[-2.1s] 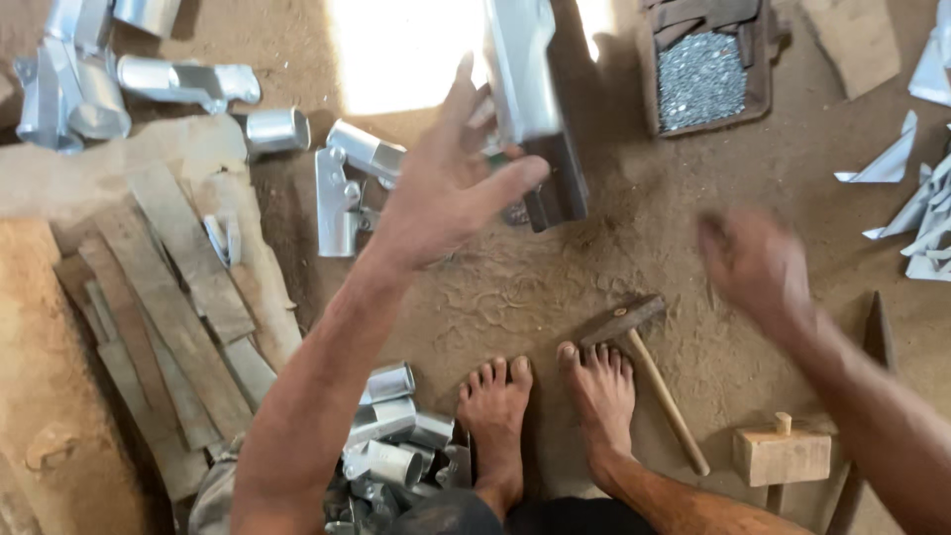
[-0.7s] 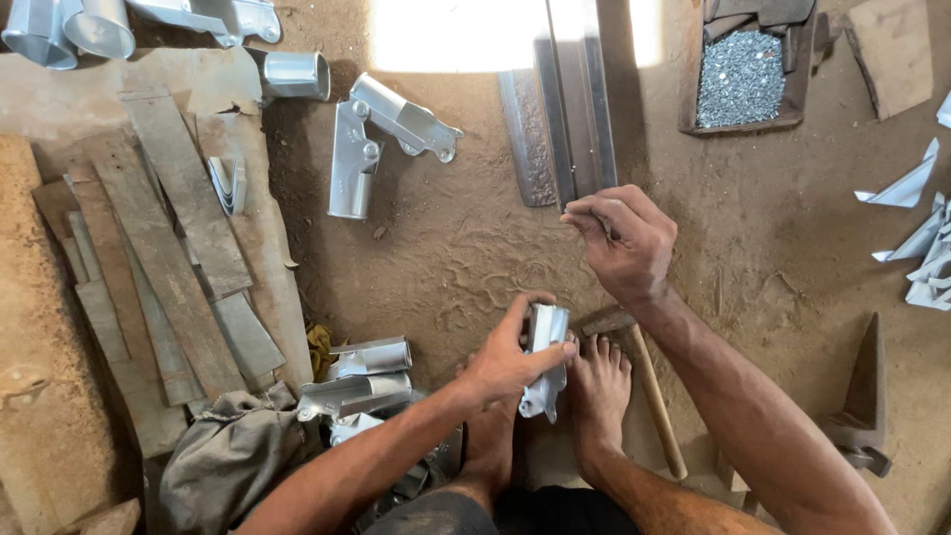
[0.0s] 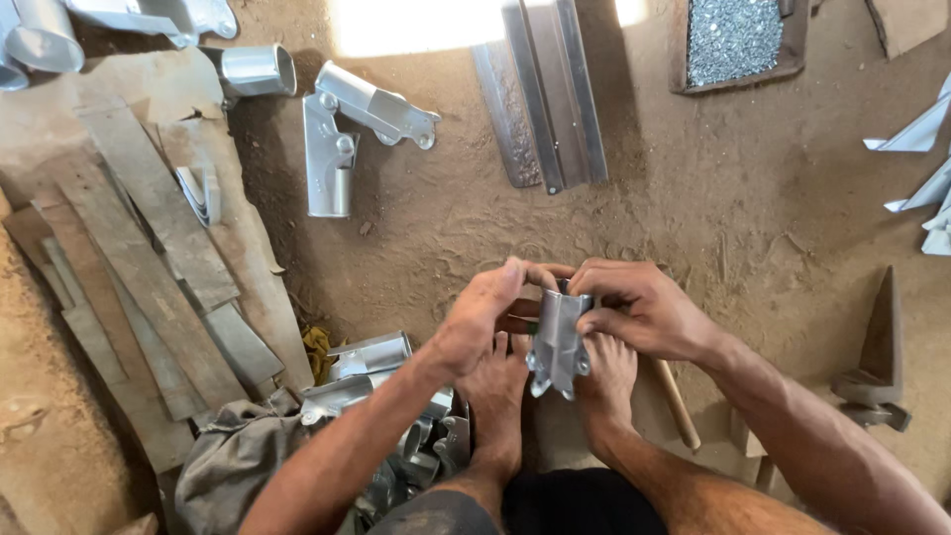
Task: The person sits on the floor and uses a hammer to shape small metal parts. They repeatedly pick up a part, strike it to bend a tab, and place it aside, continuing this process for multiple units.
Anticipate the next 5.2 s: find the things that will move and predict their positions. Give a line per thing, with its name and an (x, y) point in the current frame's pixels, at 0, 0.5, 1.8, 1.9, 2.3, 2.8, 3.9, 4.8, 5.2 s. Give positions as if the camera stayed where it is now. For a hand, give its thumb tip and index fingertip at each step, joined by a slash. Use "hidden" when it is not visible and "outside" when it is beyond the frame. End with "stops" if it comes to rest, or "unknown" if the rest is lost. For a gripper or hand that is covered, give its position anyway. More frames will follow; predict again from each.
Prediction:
wooden-handled metal hammer: (661, 372) (661, 372) (661, 320) (694, 320) (662, 266) (716, 288) (665, 271) (720, 312) (765, 335)
silver tubular metal bracket: (559, 342) (552, 305) (537, 236) (540, 232) (536, 223) (535, 223) (539, 217) (541, 211) (539, 209)
left hand: (515, 269)/(562, 286) (507, 286)/(545, 240) (546, 238)/(530, 175) (545, 231)/(529, 168) (546, 227)/(533, 165) (546, 225)/(535, 164) (549, 221)/(537, 161) (550, 214)/(538, 153) (547, 213)/(537, 154)
right hand: (581, 326)/(574, 303) (566, 292)/(568, 266) (691, 378)/(707, 352) (714, 382)/(733, 348) (697, 318)/(722, 328) (700, 301)/(719, 304) (687, 309)/(711, 319) (685, 305)/(712, 304) (638, 257)/(658, 261)

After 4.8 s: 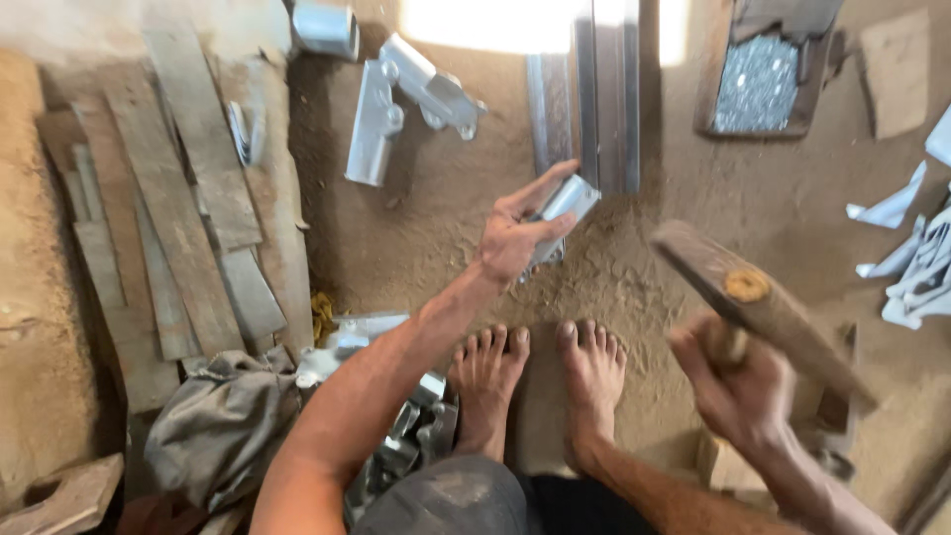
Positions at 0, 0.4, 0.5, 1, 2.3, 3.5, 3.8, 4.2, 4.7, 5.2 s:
wooden-handled metal hammer: (743, 312) (768, 348) (649, 285) (632, 335) (632, 335) (632, 335) (632, 335) (608, 338) (679, 275) (673, 240)
silver tubular metal bracket: (563, 215) (561, 214) (558, 215) (499, 243) (543, 259) (543, 275) (545, 277) (525, 198) (531, 215) (531, 213)
left hand: (572, 219)/(570, 161) (568, 218)/(568, 163) (571, 220)/(574, 161) (511, 259)/(537, 231) (538, 264)/(558, 223) (545, 268)/(557, 241) (563, 276)/(579, 243) (545, 212)/(546, 189) (544, 230)/(547, 200) (544, 228)/(547, 198)
right hand: (684, 323)/(706, 328) (640, 277)/(656, 285) (650, 309)/(663, 317) (755, 188)/(745, 191) (594, 190)/(590, 182) (552, 245)/(548, 236) (567, 267)/(574, 241) (614, 398)/(627, 379) (686, 358)/(697, 365) (674, 317)/(696, 321)

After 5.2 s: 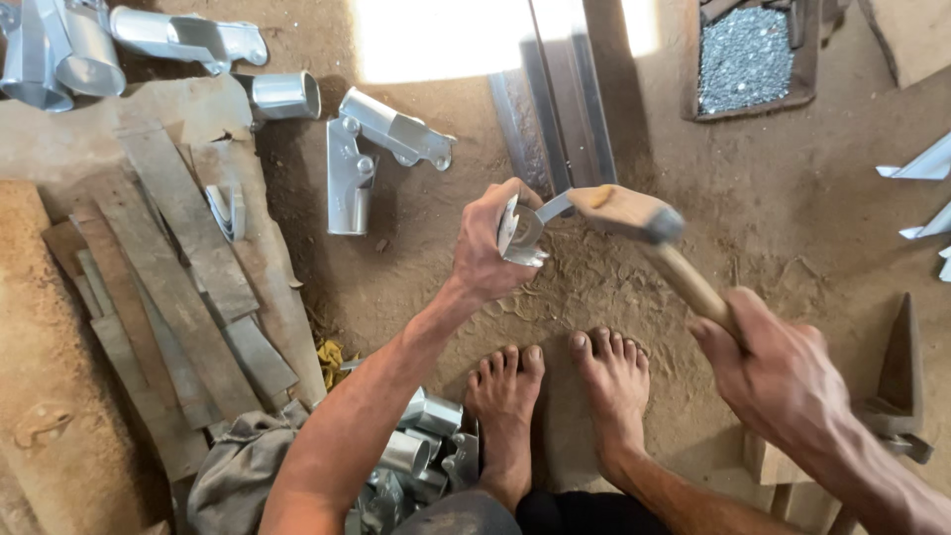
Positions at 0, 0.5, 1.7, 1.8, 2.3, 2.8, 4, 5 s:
wooden-handled metal hammer: (661, 253) (666, 280) (812, 389) (649, 256) (638, 330) (638, 330) hidden hidden
silver tubular metal bracket: (522, 232) (524, 229) (534, 219) (533, 222) outside hidden hidden hidden
silver tubular metal bracket: (349, 178) (349, 178) (349, 178) (349, 178) (349, 178) (321, 212) (558, 326) (562, 322)
left hand: (538, 244)/(535, 214) (534, 242)/(534, 214) (540, 237)/(538, 208) (539, 241)/(536, 212) (512, 137)/(410, 59) (347, 224)/(277, 192) (595, 375)/(557, 271) (530, 301)/(564, 263)
right hand: (688, 319)/(714, 319) (694, 326)/(727, 333) (721, 327)/(730, 325) (683, 315)/(707, 325) (747, 121)/(761, 111) (767, 63)/(761, 61) (576, 330)/(567, 288) (570, 314)/(577, 287)

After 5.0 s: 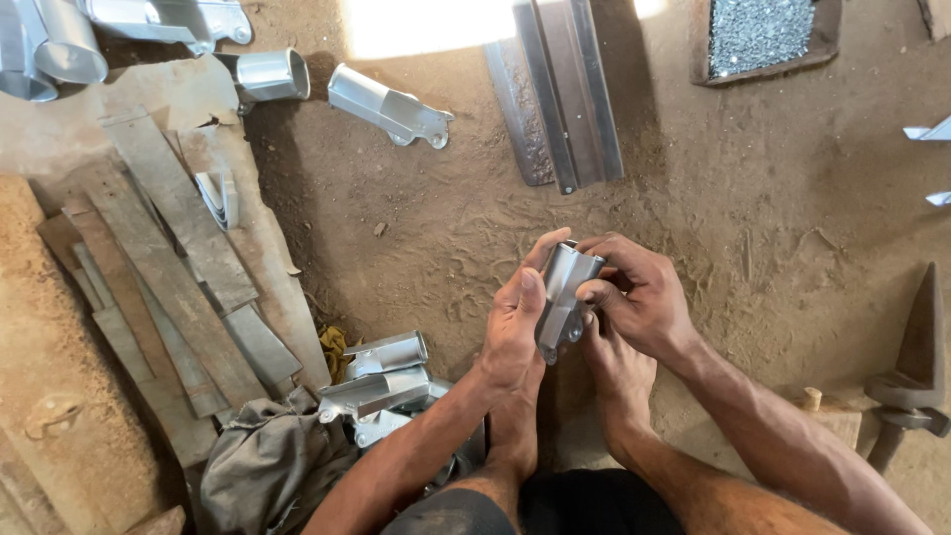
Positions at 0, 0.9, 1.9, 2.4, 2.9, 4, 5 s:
wooden-handled metal hammer: hidden (644, 311) (745, 282) (873, 363) (645, 240) (667, 334) (667, 334)
silver tubular metal bracket: (565, 297) (553, 240) (552, 218) (555, 213) (554, 211) (521, 247) (542, 264)
left hand: (530, 276)/(566, 236) (562, 235)/(546, 173) (564, 223)/(550, 164) (563, 217)/(552, 158) (567, 213)/(555, 154) (532, 283)/(508, 219) (536, 254)/(551, 225)
right hand: (574, 289)/(580, 261) (693, 379)/(705, 371) (741, 322)/(751, 330) (743, 327)/(758, 336) (686, 275)/(704, 282) (821, 11)/outside (562, 265)/(545, 235)

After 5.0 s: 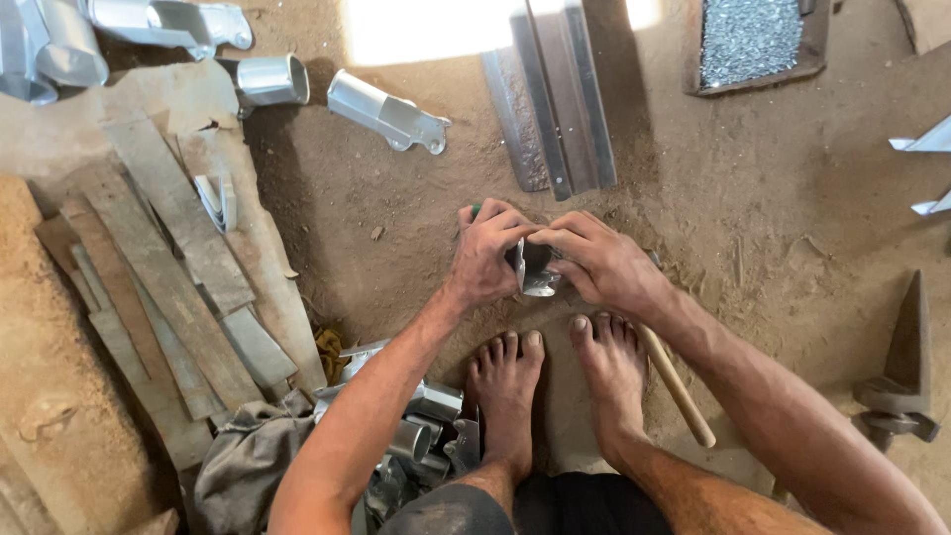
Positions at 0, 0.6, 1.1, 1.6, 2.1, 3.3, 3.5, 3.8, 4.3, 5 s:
wooden-handled metal hammer: (657, 354) (657, 354) (634, 307) (687, 272) (636, 224) (634, 227) (684, 291) (696, 289) (643, 239) (687, 306)
silver tubular metal bracket: (536, 267) (537, 258) (511, 194) (516, 212) (516, 216) (517, 209) (518, 208) (519, 204) (523, 201) outside
left hand: (531, 258)/(545, 229) (552, 253)/(549, 226) (524, 202)/(521, 180) (529, 226)/(525, 202) (527, 223)/(525, 200) (525, 224)/(523, 199) (523, 225)/(521, 200) (527, 221)/(523, 197) (527, 221)/(524, 193) (345, 137)/(376, 59)
right hand: (556, 268)/(539, 239) (551, 222)/(546, 214) (660, 349)/(674, 341) (713, 342)/(729, 340) (679, 295)/(707, 312) (677, 295)/(707, 312) (694, 333)/(711, 321) (716, 312)/(753, 298) (669, 279)/(688, 291) (704, 66)/(721, 53)

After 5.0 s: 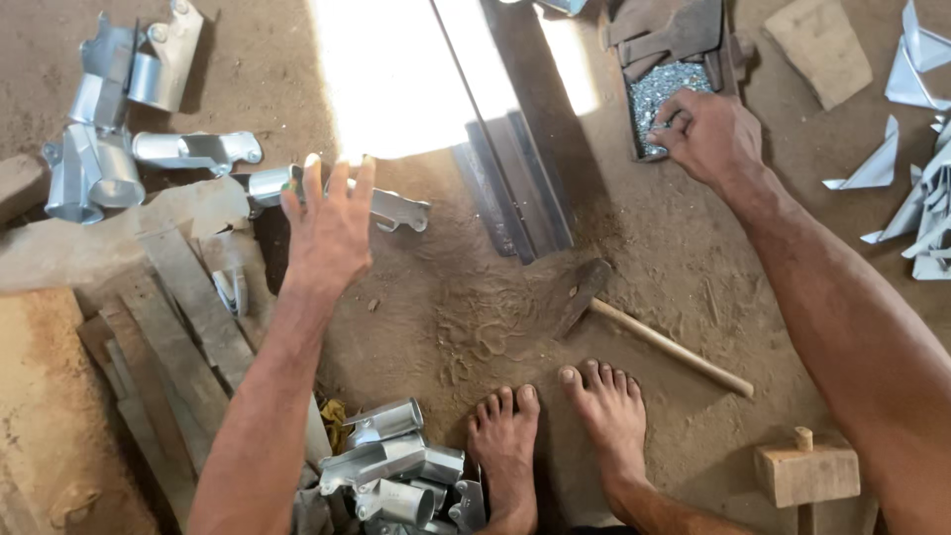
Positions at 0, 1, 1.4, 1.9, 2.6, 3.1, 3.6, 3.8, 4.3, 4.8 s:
wooden-handled metal hammer: (624, 321) (624, 321) (624, 321) (624, 321) (624, 321) (624, 321) (655, 338) (647, 311) (641, 312) (699, 345)
silver tubular metal bracket: (379, 205) (540, 389) (533, 368) (551, 367) (542, 359) (535, 346) (524, 300) (521, 294) stops
left hand: (342, 225)/(365, 160) (553, 370)/(545, 323) (555, 384)/(531, 312) (532, 351)/(543, 302) (498, 345)/(537, 302) (538, 348)/(527, 294) (528, 296)/(508, 241) stops
right hand: (646, 136)/(658, 124) (531, 260)/(535, 251) (555, 347)/(547, 323) (572, 354)/(570, 343) (557, 345)/(557, 322) (576, 337)/(579, 301) (708, 411)/(725, 392) (701, 391)/(712, 383) (694, 373)/(714, 374) (679, 363)/(706, 366)

